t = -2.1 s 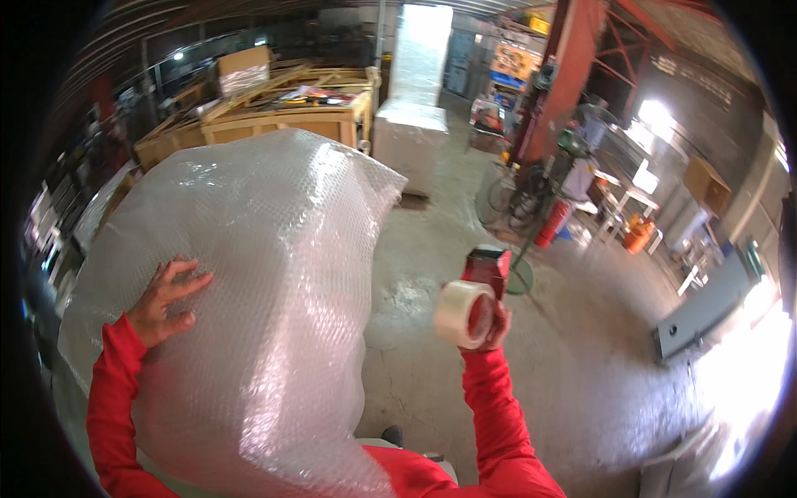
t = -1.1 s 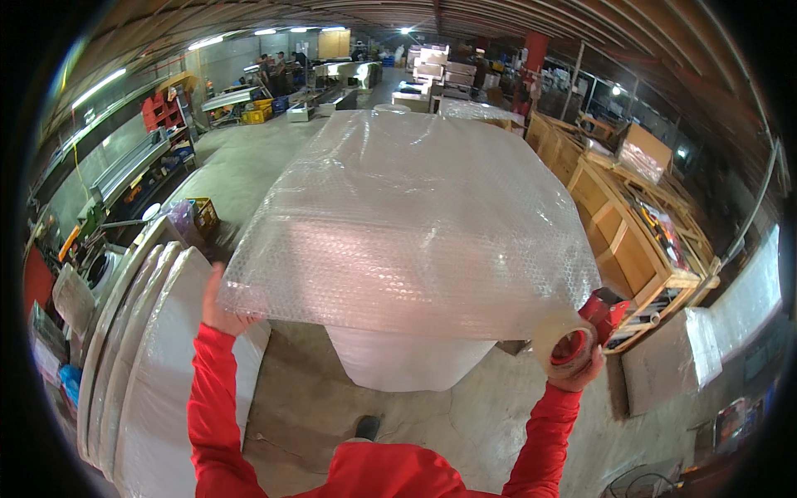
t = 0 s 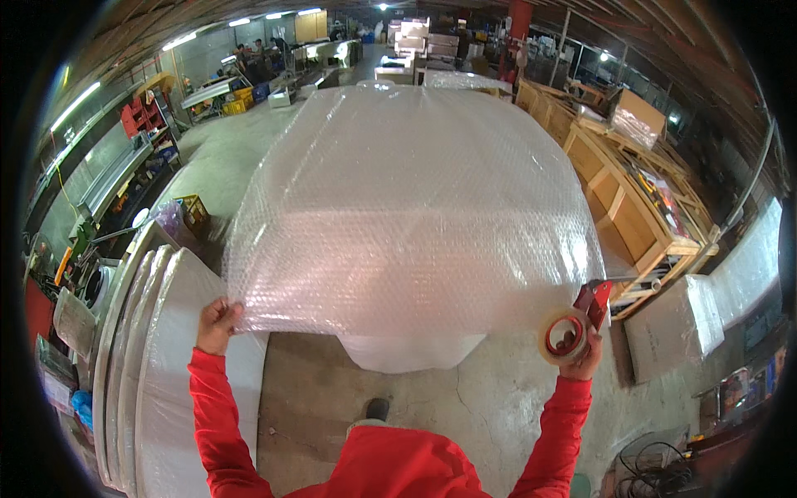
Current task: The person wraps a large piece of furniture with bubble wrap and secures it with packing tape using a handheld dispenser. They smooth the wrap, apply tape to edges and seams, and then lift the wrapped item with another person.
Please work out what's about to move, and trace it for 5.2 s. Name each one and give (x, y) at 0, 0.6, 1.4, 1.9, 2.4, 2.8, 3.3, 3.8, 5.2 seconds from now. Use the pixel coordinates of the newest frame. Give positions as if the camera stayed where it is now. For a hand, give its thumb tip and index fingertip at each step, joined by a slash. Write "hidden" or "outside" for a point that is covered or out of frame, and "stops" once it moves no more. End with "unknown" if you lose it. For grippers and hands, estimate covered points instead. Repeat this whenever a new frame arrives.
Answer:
red tape dispenser with tape roll: (575, 324) (488, 403) (438, 360) (425, 326) (426, 356) (441, 382) (542, 168) (472, 159) (472, 159)
large bubble wrap sheet: (411, 199) (433, 198) (433, 198) (432, 194) (443, 206) (439, 206) (392, 197) (392, 197) (417, 182)
left hand: (237, 306)/(236, 307) (391, 387)/(396, 361) (434, 257)/(430, 252) (431, 277)/(449, 257) (407, 326)/(423, 320) (397, 332)/(418, 318) (421, 369)/(424, 349) (243, 298)/(233, 289) (363, 342)/(373, 337)
right hand: (594, 330)/(583, 318) (468, 428)/(517, 395) (419, 387)/(448, 353) (410, 348)/(433, 314) (411, 380)/(431, 351) (439, 405)/(450, 389) (537, 220)/(550, 161) (367, 343)/(367, 330) (357, 319)/(365, 318)

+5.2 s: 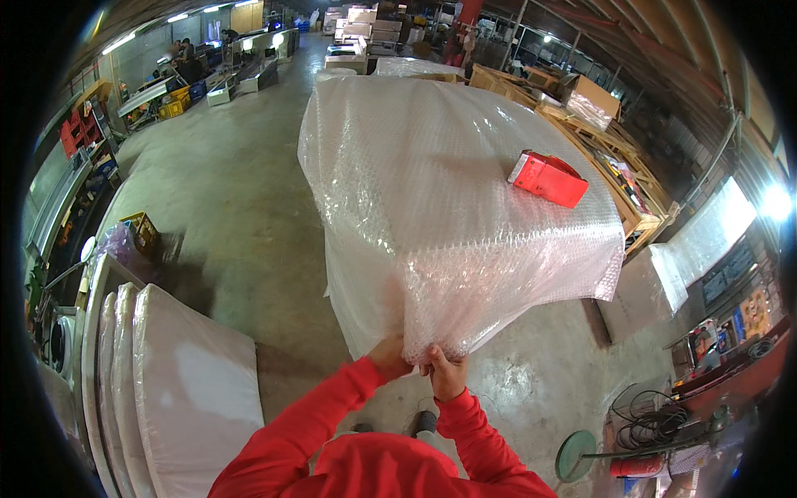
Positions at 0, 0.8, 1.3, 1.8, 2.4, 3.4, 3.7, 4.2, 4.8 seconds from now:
red tape dispenser with tape roll: (548, 178) (548, 178) (548, 178) (567, 285) (421, 344) (524, 355) (556, 356) (560, 171) (569, 178)
large bubble wrap sheet: (448, 187) (443, 192) (452, 199) (439, 191) (448, 205) (468, 215) (466, 208) (537, 207) (552, 208)
left hand: (417, 362)/(423, 355) (407, 327)/(387, 317) (392, 327)/(381, 315) (390, 324)/(393, 312) (384, 317)/(389, 309) (397, 355)/(418, 327) (356, 379)/(372, 351) (534, 355)/(524, 339) (550, 310)/(534, 297)
right hand: (430, 346)/(432, 341) (407, 326)/(401, 330) (549, 251)/(558, 229) (542, 309)/(598, 289) (401, 370)/(442, 338) (366, 402)/(372, 386) (538, 388)/(561, 353) (567, 185)/(564, 164) (587, 296)/(583, 303)

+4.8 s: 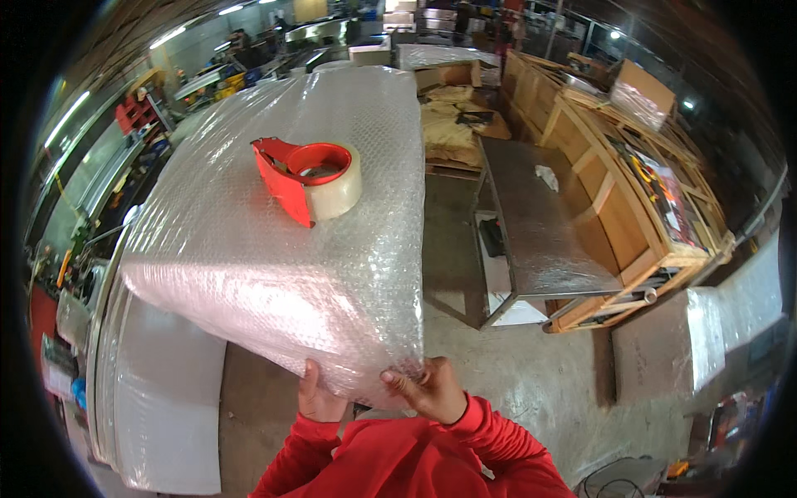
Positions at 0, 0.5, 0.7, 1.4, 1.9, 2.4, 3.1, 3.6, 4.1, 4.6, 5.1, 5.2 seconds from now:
red tape dispenser with tape roll: (308, 178) (308, 178) (308, 178) (299, 177) (449, 360) (358, 349) (413, 355) (383, 413) (384, 371) (392, 364) (397, 372) (398, 374)
large bubble wrap sheet: (299, 224) (267, 217) (266, 214) (262, 209) (273, 212) (276, 209) (279, 219) (280, 218) (265, 213) (259, 214) stops
left hand: (307, 362)/(326, 339) (285, 390)/(301, 373) (309, 372)/(326, 359) (355, 327)/(360, 331) (365, 330)/(368, 332) (355, 340)/(359, 334) (322, 332)/(323, 323) (335, 327)/(341, 325) (340, 336)/(339, 332) (312, 338)/(318, 322) (313, 352)/(337, 340) (317, 351)/(340, 347)
right hand: (386, 373)/(391, 378) (325, 335)/(333, 335) (318, 331)/(314, 327) (310, 171)/(319, 141) (408, 405)/(498, 347) (364, 371)/(335, 347) (414, 383)/(403, 348) (384, 431)/(373, 419) (376, 394)/(370, 383) (376, 384)/(392, 354) (413, 352)/(396, 351) (411, 354)/(398, 350)

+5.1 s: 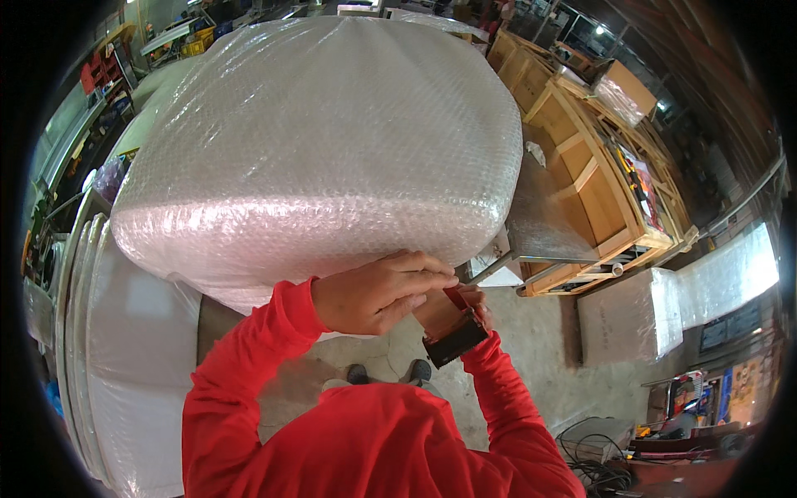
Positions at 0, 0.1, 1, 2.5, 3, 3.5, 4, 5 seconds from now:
red tape dispenser with tape roll: (448, 324) (448, 326) (427, 305) (457, 340) (518, 278) (519, 214) (542, 151) (506, 186)
large bubble wrap sheet: (330, 149) (330, 149) (330, 149) (357, 150) (379, 120) (379, 120) (379, 120) (363, 131)
left hand: (422, 303)/(455, 286) (420, 302)/(454, 293) (393, 261)/(402, 251) (420, 305)/(427, 265) (481, 301)/(467, 294) (498, 199)/(496, 207) (448, 111)/(437, 117) (437, 185)/(447, 153)
right hand: (472, 301)/(451, 302) (469, 304)/(451, 301) (424, 334)/(440, 310) (457, 361)/(463, 343) (516, 300)/(523, 270) (535, 234)/(524, 203) (552, 177)/(545, 137) (521, 208)/(499, 170)

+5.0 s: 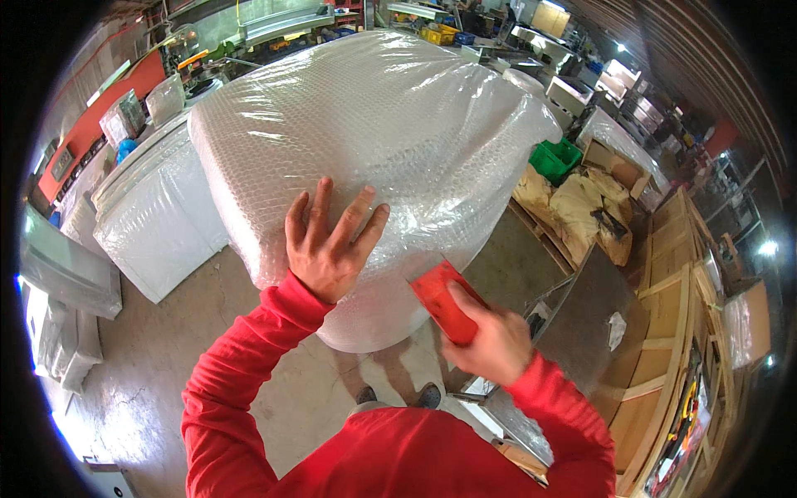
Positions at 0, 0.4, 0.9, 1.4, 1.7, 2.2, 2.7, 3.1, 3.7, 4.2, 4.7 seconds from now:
red tape dispenser with tape roll: (448, 300) (452, 317) (440, 338) (534, 265) (525, 181) (520, 213) (561, 220) (562, 215) (555, 187) (511, 220) (502, 256)
large bubble wrap sheet: (361, 156) (361, 156) (371, 154) (402, 121) (402, 121) (402, 121) (402, 121) (402, 121) (416, 147) (408, 140) (399, 154)
left hand: (352, 232)/(379, 208) (399, 271)/(416, 253) (397, 285)/(407, 269) (537, 162)/(542, 132) (516, 134)/(510, 121) (509, 168)/(507, 148) (568, 180)/(554, 199) (552, 181)/(552, 184) (457, 110)/(446, 85) (500, 215)/(506, 188) (475, 223)/(478, 202)
right hand: (448, 339)/(453, 278) (450, 351)/(458, 297) (445, 359)/(451, 339) (530, 274)/(549, 257) (523, 194)/(540, 184) (534, 214)/(524, 206) (559, 248)/(585, 205) (566, 244)/(579, 197) (571, 206)/(555, 170) (526, 245)/(516, 205) (521, 262)/(503, 243)

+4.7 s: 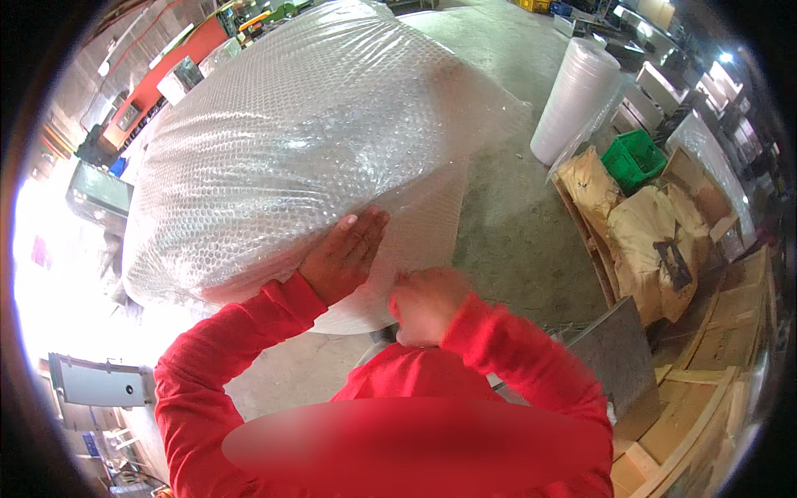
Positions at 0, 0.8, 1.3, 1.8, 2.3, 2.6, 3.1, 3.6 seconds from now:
red tape dispenser with tape roll: (396, 305) outside (297, 60) (308, 54) stops
large bubble wrap sheet: (311, 156) (301, 143) (301, 143) (316, 156) (315, 134) (318, 128) (300, 143) (296, 136)
left hand: (363, 255)/(377, 227) (418, 219)/(409, 183) (352, 145)/(282, 150) (498, 169)/(496, 167) (481, 166)/(477, 152) (496, 163)/(476, 163) (464, 159)/(455, 159) (462, 138)/(459, 148)
right hand: (410, 325)/(404, 289) (416, 41)/outside (333, 66)/(300, 39) (461, 125)/(455, 145) (465, 94)/(452, 104) (461, 93)/(451, 103) (470, 121)/(469, 125) (447, 146)/(445, 148)

